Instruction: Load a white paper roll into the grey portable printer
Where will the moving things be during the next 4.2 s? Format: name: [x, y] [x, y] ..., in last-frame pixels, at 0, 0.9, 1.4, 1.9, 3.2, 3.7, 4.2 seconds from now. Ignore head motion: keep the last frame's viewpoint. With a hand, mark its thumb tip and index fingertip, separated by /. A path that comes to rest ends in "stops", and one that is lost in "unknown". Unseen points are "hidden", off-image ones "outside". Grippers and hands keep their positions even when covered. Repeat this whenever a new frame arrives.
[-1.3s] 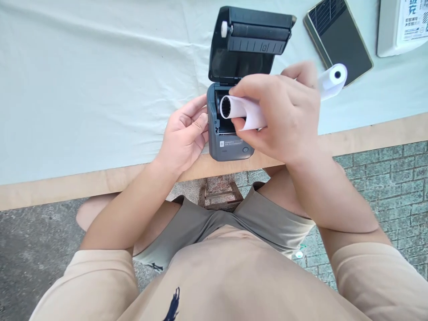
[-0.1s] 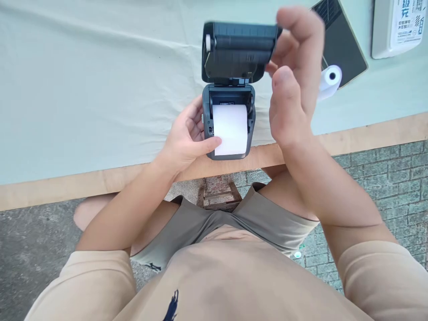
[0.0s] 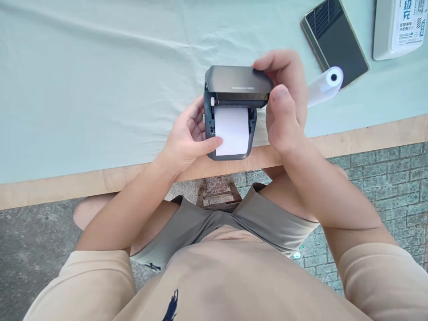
thin white paper roll with wide black core: [231, 125] [230, 145] [230, 145] [230, 145] [260, 118] outside hidden
left hand: [223, 144]/[219, 102] [218, 123]/[220, 101] [208, 110]/[212, 96] [208, 110]/[212, 96] [210, 112]/[215, 97] stops
right hand: [276, 89]/[255, 66] [234, 126]/[237, 86] [235, 145]/[239, 82] [243, 135]/[248, 74] [251, 128]/[253, 93] outside unknown

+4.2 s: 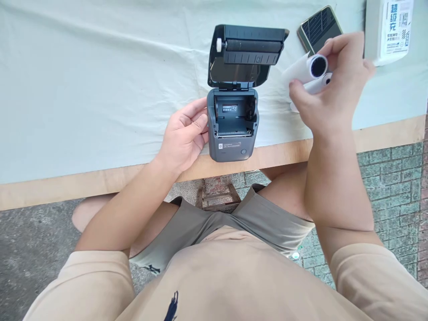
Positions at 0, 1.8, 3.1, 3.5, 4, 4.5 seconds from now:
thick white paper roll with narrow core: [320, 85] hidden [232, 111] [230, 120] [230, 121] [234, 122]
left hand: [210, 114]/[218, 99] [219, 114]/[221, 98] [217, 113]/[219, 99] [216, 114]/[219, 100] [222, 132]/[220, 100] [226, 143]/[221, 96]

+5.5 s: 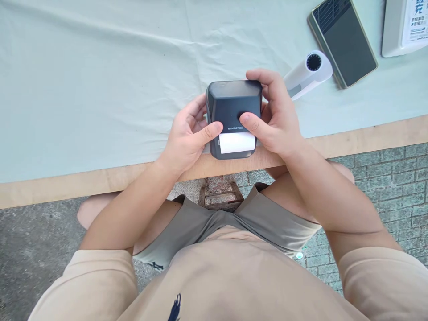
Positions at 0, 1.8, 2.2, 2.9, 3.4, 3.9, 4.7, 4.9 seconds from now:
thick white paper roll with narrow core: [237, 143] [237, 143] [237, 143] [236, 119] [322, 82] hidden hidden hidden
left hand: [228, 123]/[227, 99] [205, 100]/[218, 92] [203, 100]/[219, 91] stops
right hand: [244, 119]/[243, 78] [242, 143]/[245, 71] [258, 113]/[277, 59] [238, 119]/[234, 112] [279, 116]/[277, 79] unknown

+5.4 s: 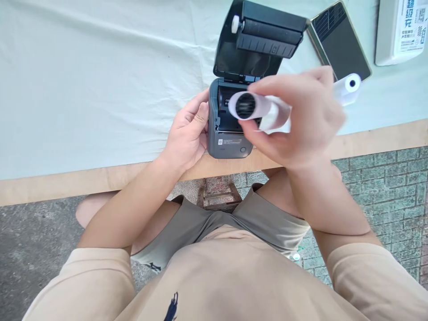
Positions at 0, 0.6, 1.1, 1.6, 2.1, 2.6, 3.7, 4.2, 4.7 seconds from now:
thin white paper roll with wide black core: [257, 109] [233, 117] [235, 120] [235, 122] [234, 142] stops
left hand: [208, 100]/[222, 89] [208, 100]/[223, 90] [229, 135]/[222, 95] [230, 132]/[227, 96] [231, 130]/[227, 97] [231, 120]/[227, 96] [226, 118]/[231, 101] [228, 123]/[233, 104] [220, 117]/[231, 103]
right hand: [252, 113]/[259, 90] [235, 129]/[242, 136] [253, 146]/[253, 133] [282, 107]/[286, 38] [245, 111]/[245, 83] [244, 116]/[246, 77] [249, 117]/[249, 91] [247, 118]/[250, 91] [244, 118]/[243, 80]

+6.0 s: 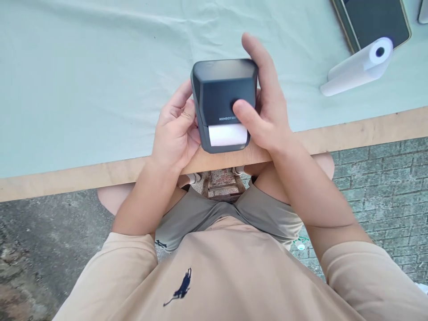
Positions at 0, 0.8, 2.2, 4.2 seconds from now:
right hand: [235, 109]/[233, 41] [259, 17]/[271, 63] unknown

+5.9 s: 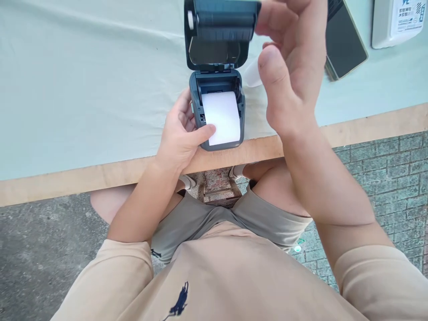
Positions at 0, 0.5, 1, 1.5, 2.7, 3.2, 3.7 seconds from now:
thick white paper roll with narrow core: [221, 113] [224, 133] [224, 133] [224, 133] [223, 115] [319, 38] [329, 56]
left hand: [217, 129]/[206, 87] [215, 126]/[206, 88] [207, 113]/[208, 88] [192, 98]/[197, 84] [196, 100]/[204, 88] [194, 100]/[202, 86] [196, 97]/[202, 86]

